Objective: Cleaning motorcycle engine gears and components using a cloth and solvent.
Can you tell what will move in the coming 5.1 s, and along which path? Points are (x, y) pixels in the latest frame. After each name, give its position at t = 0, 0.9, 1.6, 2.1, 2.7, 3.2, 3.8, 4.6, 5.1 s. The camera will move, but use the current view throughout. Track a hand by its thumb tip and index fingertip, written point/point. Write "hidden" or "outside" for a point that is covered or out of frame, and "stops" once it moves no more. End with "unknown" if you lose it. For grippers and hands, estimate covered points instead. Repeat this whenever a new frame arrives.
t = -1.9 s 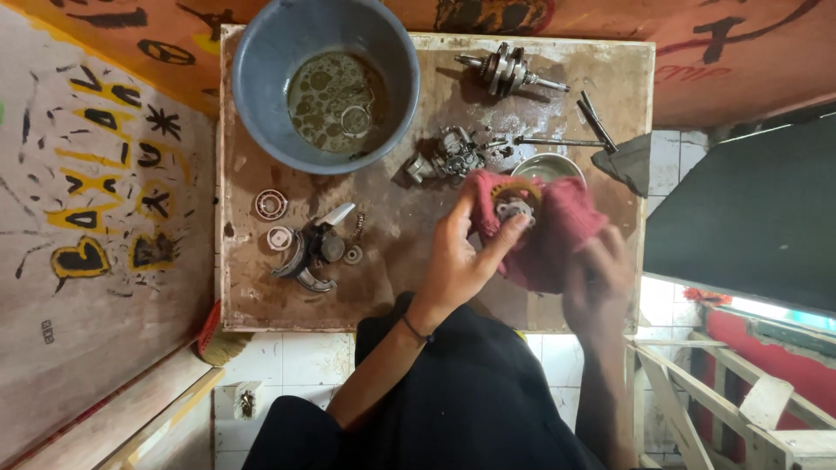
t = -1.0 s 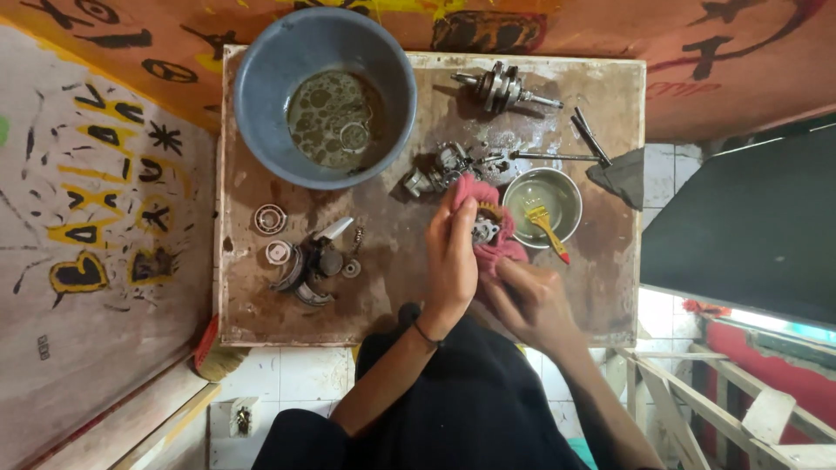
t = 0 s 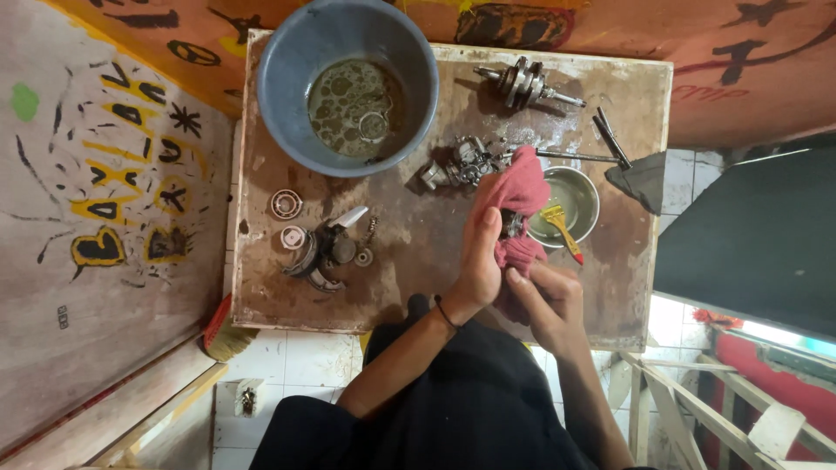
pink cloth: (520, 209) (528, 245) (492, 237) (505, 193) (508, 212) (525, 225) (530, 214) (521, 206) (512, 204)
yellow gear with silver hub: (509, 223) hidden (470, 194) (495, 209) (497, 219) (495, 209) (506, 216) (507, 210) (499, 214)
left hand: (492, 210)/(522, 176) (524, 242)/(529, 213) (454, 175)/(463, 151) (465, 189)/(483, 165) (475, 198)/(490, 175) (460, 181)/(491, 163) (472, 186)/(498, 164) (481, 189)/(501, 160) (465, 179)/(495, 157)
right hand: (515, 274)/(511, 288) (554, 267)/(528, 262) (547, 262)/(529, 246) (508, 256)/(503, 253) (544, 258)/(524, 241) (569, 269)/(548, 275) (552, 266)/(537, 271) (507, 279)/(508, 283) (504, 292)/(506, 304)

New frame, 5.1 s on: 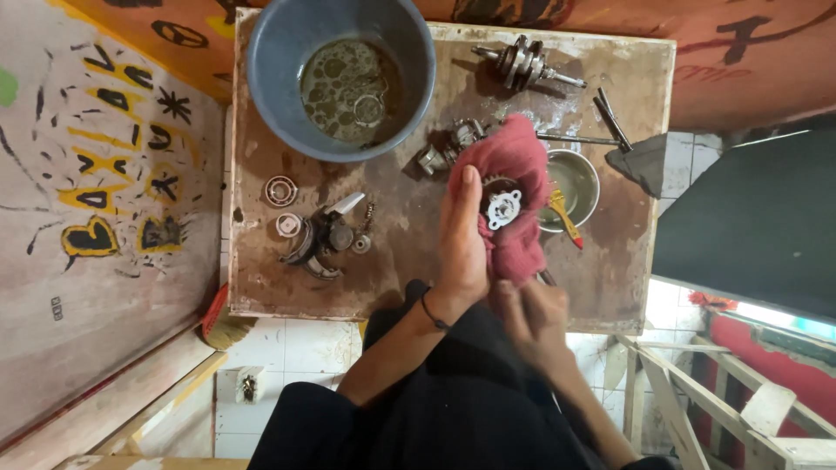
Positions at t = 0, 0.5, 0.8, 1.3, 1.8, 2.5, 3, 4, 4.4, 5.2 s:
pink cloth: (515, 193) (534, 202) (522, 221) (518, 192) (507, 189) (523, 222) (528, 239) (519, 236) (526, 253) (540, 244)
yellow gear with silver hub: (502, 204) (509, 207) (492, 204) (503, 204) (520, 228) (544, 233) (550, 241) (534, 237) (527, 243) (516, 210)
left hand: (466, 169)/(497, 145) (468, 167)/(505, 144) (452, 161)/(504, 149) (462, 161)/(489, 140) (506, 202)/(519, 185) (521, 231)/(524, 200) (520, 239)/(532, 217) (499, 241)/(511, 226) (505, 249)/(507, 223) (505, 222)/(503, 193)
right hand: (506, 283)/(508, 294) (535, 252)/(536, 278) (565, 255)/(545, 270) (514, 257)/(515, 279) (544, 222)/(524, 210) (568, 233)/(555, 216) (578, 224)/(558, 212) (560, 243)/(549, 220) (552, 246)/(542, 225) (563, 265)/(550, 239)

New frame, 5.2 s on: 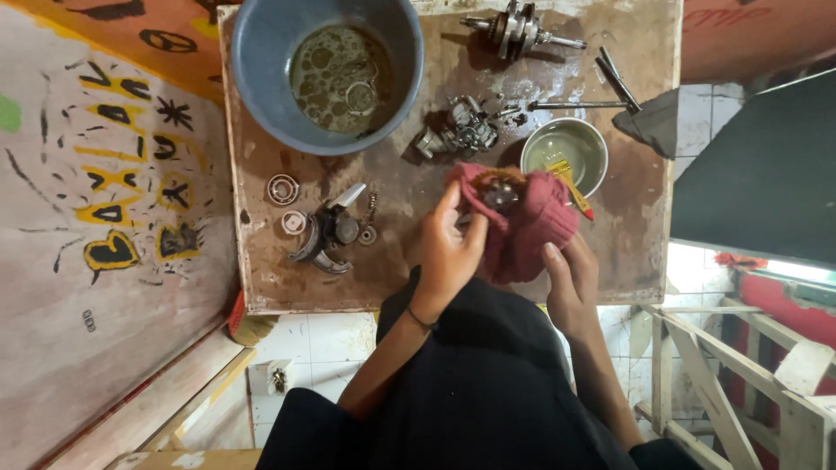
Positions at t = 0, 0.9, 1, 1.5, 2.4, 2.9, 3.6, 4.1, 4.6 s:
pink cloth: (525, 227) (501, 217) (504, 228) (545, 205) (507, 186) (530, 190) (508, 215) (510, 189) (530, 241)
yellow gear with silver hub: (498, 193) (487, 186) (479, 179) (488, 178) (504, 189) (497, 208) (496, 224) (491, 202) (555, 199)
left hand: (488, 206)/(484, 177) (478, 189)/(486, 173) (461, 179)/(477, 162) (454, 186)/(476, 167) (471, 195)/(492, 168) (477, 175)/(494, 142) (475, 224)/(479, 156) (471, 182)/(491, 140) (424, 210)/(436, 218)
right hand: (550, 247)/(535, 221) (504, 256)/(497, 270) (534, 250)/(515, 252) (586, 234)/(588, 198) (516, 247)/(513, 237) (518, 258)/(513, 246) (507, 286)/(508, 302) (502, 252)/(495, 251) (574, 218)/(579, 198)

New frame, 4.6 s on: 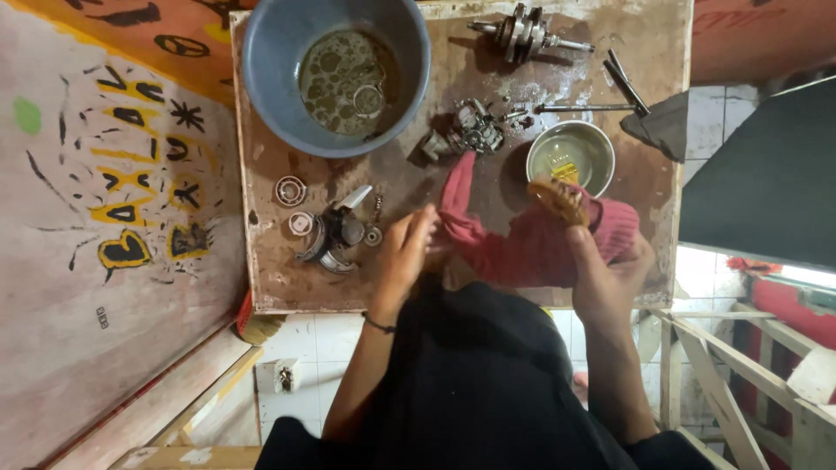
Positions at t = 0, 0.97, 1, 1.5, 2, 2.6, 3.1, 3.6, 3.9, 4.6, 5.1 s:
pink cloth: (533, 245) (528, 221) (527, 221) (602, 247) (574, 218) (563, 244) (550, 253) (536, 274) (543, 265) (501, 295) (547, 260)
yellow gear with silver hub: (559, 204) (500, 201) (499, 201) (399, 161) (432, 183) (451, 217) (467, 216) (461, 235) (469, 232) (470, 231) (487, 237)
left hand: (428, 213)/(440, 221) (477, 202)/(524, 174) (477, 209)/(527, 175) (360, 133)/(416, 114) (378, 143)/(460, 153) (360, 182)/(471, 190) (426, 167)/(483, 196) (373, 203)/(485, 218) (375, 200)/(495, 219) (383, 194)/(488, 213) (397, 205)/(519, 227)
right hand: (577, 223)/(583, 202) (507, 269)/(505, 270) (507, 270)/(503, 269) (664, 232)/(649, 170) (553, 263)/(553, 235) (591, 268)/(591, 244) (579, 264)/(576, 235) (568, 281)/(558, 256) (583, 276)/(570, 245) (527, 299)/(512, 275) (567, 264)/(566, 236)

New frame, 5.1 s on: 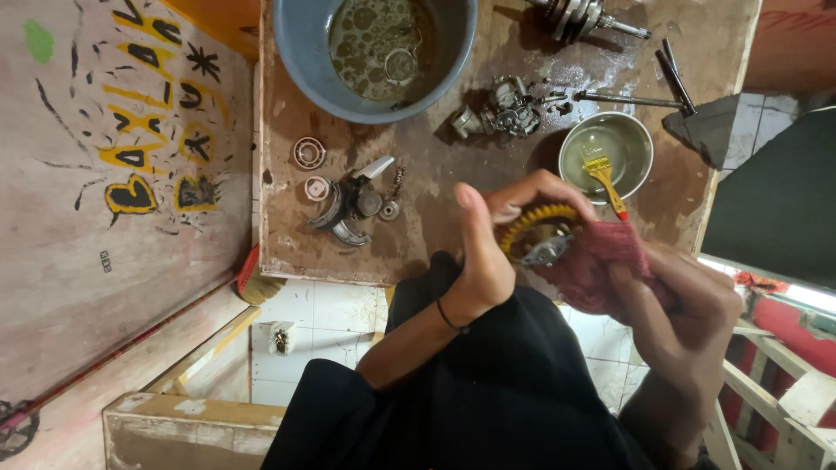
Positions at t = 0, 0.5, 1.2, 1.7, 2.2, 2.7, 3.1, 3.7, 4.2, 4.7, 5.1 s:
pink cloth: (594, 265) (584, 264) (617, 263) (576, 283) (582, 267) (572, 275) (565, 275) (539, 237) (553, 225) (545, 226) (547, 242)
yellow gear with silver hub: (542, 235) (570, 236) (564, 242) (573, 233) (549, 231) hidden hidden hidden hidden (404, 171) (404, 171)
left hand: (448, 189)/(574, 227) (560, 248)/(574, 209) (506, 157)/(585, 239) (564, 190)/(571, 224) (522, 156)/(563, 230) (599, 199)/(582, 220) (585, 209)/(566, 207) (412, 204)/(401, 188) (403, 195)/(407, 167) (575, 90)/(579, 80) (580, 95)/(588, 69)
right hand: (617, 273)/(619, 242) (606, 255)/(595, 226) (653, 265)/(644, 235) (614, 263)/(598, 233) (601, 268)/(591, 234) (602, 259)/(594, 232) (589, 250)/(581, 219) (587, 231)/(588, 218) (592, 243)/(579, 248) (588, 248)/(570, 241) (561, 280)/(562, 247)

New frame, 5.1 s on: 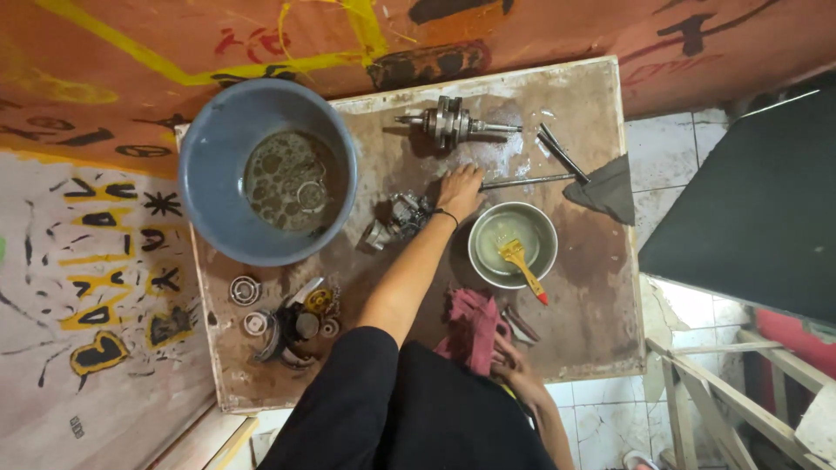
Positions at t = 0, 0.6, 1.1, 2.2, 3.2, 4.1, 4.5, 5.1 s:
pink cloth: (473, 329) (469, 334) (442, 293) (420, 281) (460, 290) (493, 258) (488, 247) (465, 277)
long thin metal shaft: (528, 181) (478, 179) (484, 245) (467, 216) (515, 291) (514, 240) (510, 206) (421, 178)
left hand: (478, 194)/(480, 173) (458, 186)/(455, 192) (444, 307)/(439, 302) (422, 354)/(433, 333) (427, 268)/(443, 261) (478, 321)/(477, 284) (464, 275)/(469, 276) (416, 249)/(432, 222)
right hand: (491, 366)/(488, 331) (502, 336)/(477, 317) (459, 303)/(438, 283) (459, 287)/(440, 290) (556, 287)/(527, 294) (558, 226)/(537, 214) (534, 222)/(503, 202) (504, 327)/(484, 289)

